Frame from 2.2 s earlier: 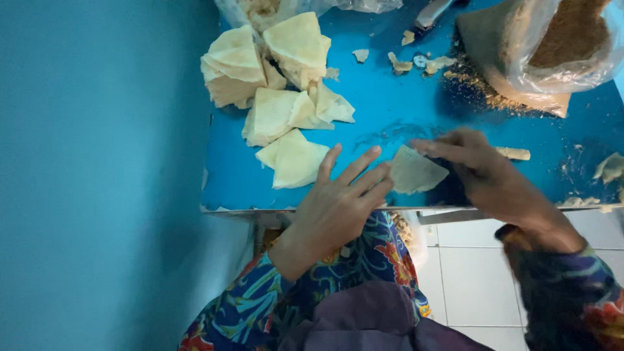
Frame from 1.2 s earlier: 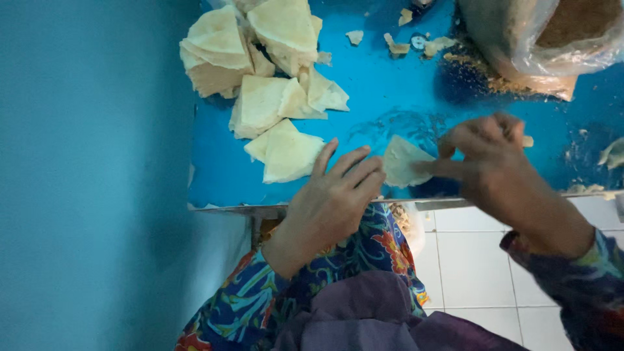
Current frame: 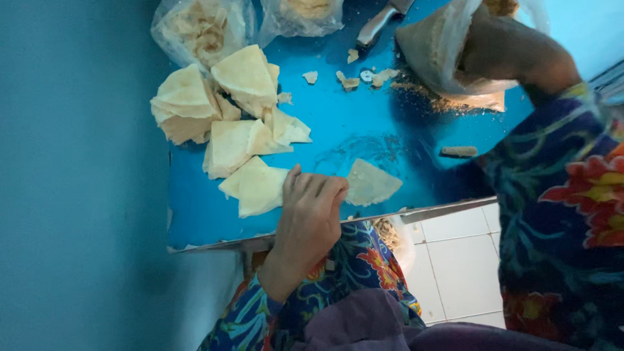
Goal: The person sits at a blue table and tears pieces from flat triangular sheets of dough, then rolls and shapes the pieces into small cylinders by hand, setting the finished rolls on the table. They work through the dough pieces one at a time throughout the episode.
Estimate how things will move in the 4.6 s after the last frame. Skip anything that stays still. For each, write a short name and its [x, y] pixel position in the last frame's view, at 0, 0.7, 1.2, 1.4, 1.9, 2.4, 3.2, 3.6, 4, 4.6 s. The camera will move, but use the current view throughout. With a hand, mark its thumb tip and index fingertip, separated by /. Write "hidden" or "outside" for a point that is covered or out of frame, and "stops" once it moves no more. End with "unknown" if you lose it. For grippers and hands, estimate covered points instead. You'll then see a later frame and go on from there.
left hand: [343, 193]/[344, 188] [341, 207]/[332, 198] [342, 207]/[333, 201] [343, 208]/[334, 206] [351, 215]/[349, 210] [353, 234]/[370, 210] [368, 212]/[371, 200] [366, 200]/[369, 196] [362, 210]/[367, 194] [366, 228]/[365, 206]
right hand: [450, 69]/[436, 44] [469, 66]/[467, 33] [364, 201]/[361, 169] [394, 204]/[374, 178] [397, 197]/[384, 162] [398, 207]/[376, 166] [382, 201]/[358, 152] [385, 197]/[366, 150] [393, 202]/[375, 160] [394, 210]/[378, 179]

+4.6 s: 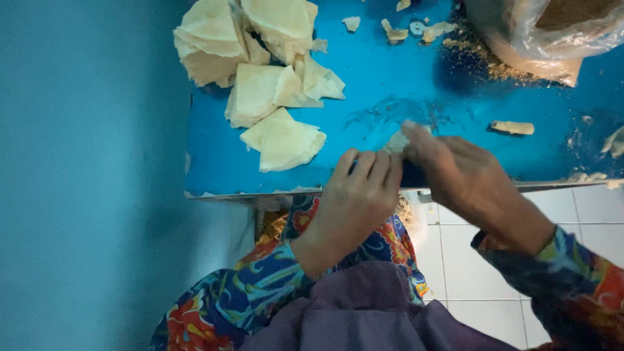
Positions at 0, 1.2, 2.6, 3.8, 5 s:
triangular dough sheet, rolled into a cylinder: [398, 145] [493, 142] [400, 157] [498, 143] [503, 149]
triangular dough sheet, rolled into a cylinder: hidden hidden hidden [291, 143] [371, 117]
left hand: [388, 178]/[390, 155] [293, 153]/[289, 151] [404, 178]/[407, 153] [290, 164]/[273, 143] [264, 140]/[268, 122]
right hand: [420, 163]/[411, 125] [499, 150]/[504, 115] [425, 154]/[433, 102] [525, 134]/[547, 93] [384, 101]/[392, 56]

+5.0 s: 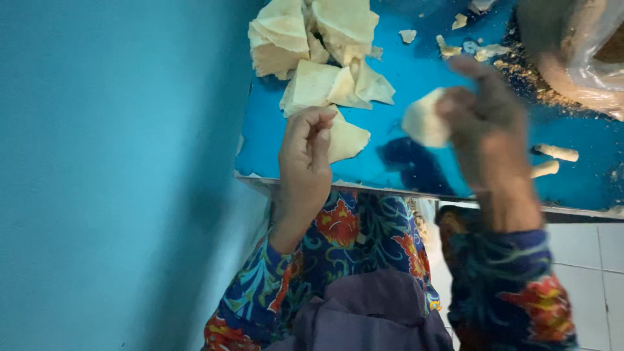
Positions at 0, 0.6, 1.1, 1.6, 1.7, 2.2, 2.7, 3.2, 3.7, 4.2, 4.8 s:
triangular dough sheet, rolled into a cylinder: [429, 118] [440, 150] [440, 150] [440, 150] [440, 150] [440, 150] [440, 150] [440, 150] [462, 155] [447, 157] [447, 159]
left hand: [327, 128]/[332, 112] [411, 176]/[425, 170] [426, 201]/[435, 160] [414, 195]/[424, 168] [410, 196]/[421, 169] [398, 193]/[411, 169] [405, 178]/[406, 156] outside [457, 179]/[464, 161] [431, 152]/[433, 142] [424, 168]/[412, 163]
right hand: [442, 105]/[453, 67] [544, 162]/[563, 110] unknown

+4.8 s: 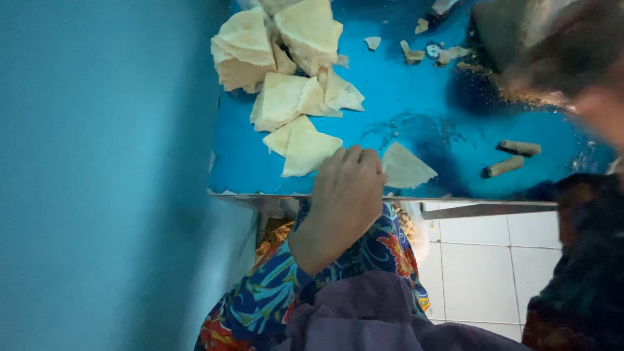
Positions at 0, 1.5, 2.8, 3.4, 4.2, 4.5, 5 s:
triangular dough sheet, rolled into a cylinder: [405, 168] [401, 165] [402, 157] [400, 159] [502, 158] stops
triangular dough sheet, rolled into a cylinder: hidden hidden hidden hidden [315, 147] [300, 141] [390, 140]
triangular dough sheet: hidden hidden hidden hidden [311, 149] [296, 142] [387, 141]
left hand: [385, 178]/[373, 173] [389, 191]/[399, 177] [385, 173]/[392, 162] [387, 184]/[388, 161] [309, 164]/[302, 144] [303, 148]/[292, 127] [391, 157]/[385, 118]
right hand: [506, 94]/[515, 64] [424, 188]/[423, 145] [425, 169]/[416, 134] [430, 177]/[414, 145] [422, 169]/[422, 128] [317, 157]/[324, 114] [407, 153]/[435, 109]

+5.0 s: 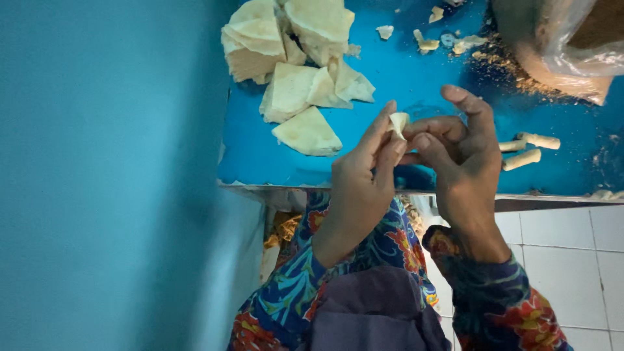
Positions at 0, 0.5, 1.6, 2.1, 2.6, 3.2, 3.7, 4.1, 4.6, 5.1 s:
triangular dough sheet, rolled into a cylinder: [398, 126] [420, 148] [481, 135] [424, 147] [420, 157] stops
triangular dough sheet: [395, 128] [411, 150] [351, 132] [320, 131] stops
left hand: [398, 143]/[392, 104] [416, 154]/[415, 126] [340, 132]/[333, 116] [395, 175]/[407, 164] [393, 183]/[400, 175] [407, 195]/[413, 167] [409, 198]/[417, 172] [413, 191]/[429, 168] [395, 161]/[389, 155] [398, 164]/[388, 163]
right hand: [415, 139]/[444, 94] [433, 149]/[459, 111] [513, 135]/[529, 113] [463, 154]/[458, 112] [443, 149]/[406, 125] [453, 159]/[407, 131] [498, 158]/[463, 144] [592, 56]/[574, 31] [537, 40]/[537, 7] [447, 133]/[463, 91]

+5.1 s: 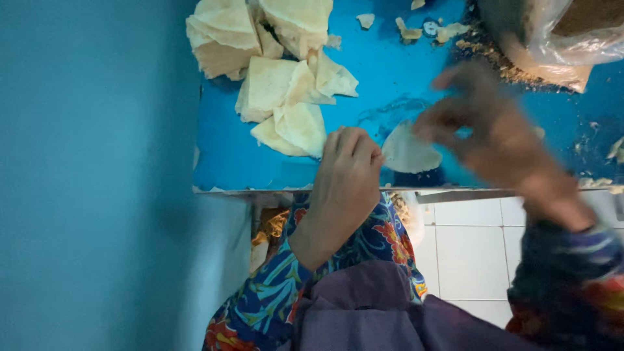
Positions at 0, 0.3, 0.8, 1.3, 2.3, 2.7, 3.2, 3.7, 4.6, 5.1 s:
triangular dough sheet, rolled into a cylinder: [409, 150] [409, 150] [415, 152] [414, 148] [416, 134] [419, 132] [417, 140] [423, 128] [520, 142] hidden
triangular dough sheet: [301, 127] [301, 127] [301, 127] [301, 127] [301, 127] [301, 127] [301, 127] [315, 126] [330, 134] [456, 89]
left hand: [384, 160]/[374, 160] [385, 159]/[375, 158] [398, 158]/[393, 157] [395, 180]/[411, 161] [404, 148]/[408, 134] [400, 150]/[409, 134] [397, 165]/[398, 156] [327, 121]/[308, 89] [321, 139]/[318, 124] [299, 156]/[298, 139]
right hand: [433, 127]/[447, 84] [423, 164]/[421, 137] [444, 161]/[455, 116] [436, 164]/[442, 118] [432, 150]/[433, 102] [441, 145]/[435, 99] [442, 162]/[437, 122] [424, 131]/[430, 70] [344, 151]/[343, 74] [450, 108]/[441, 69]

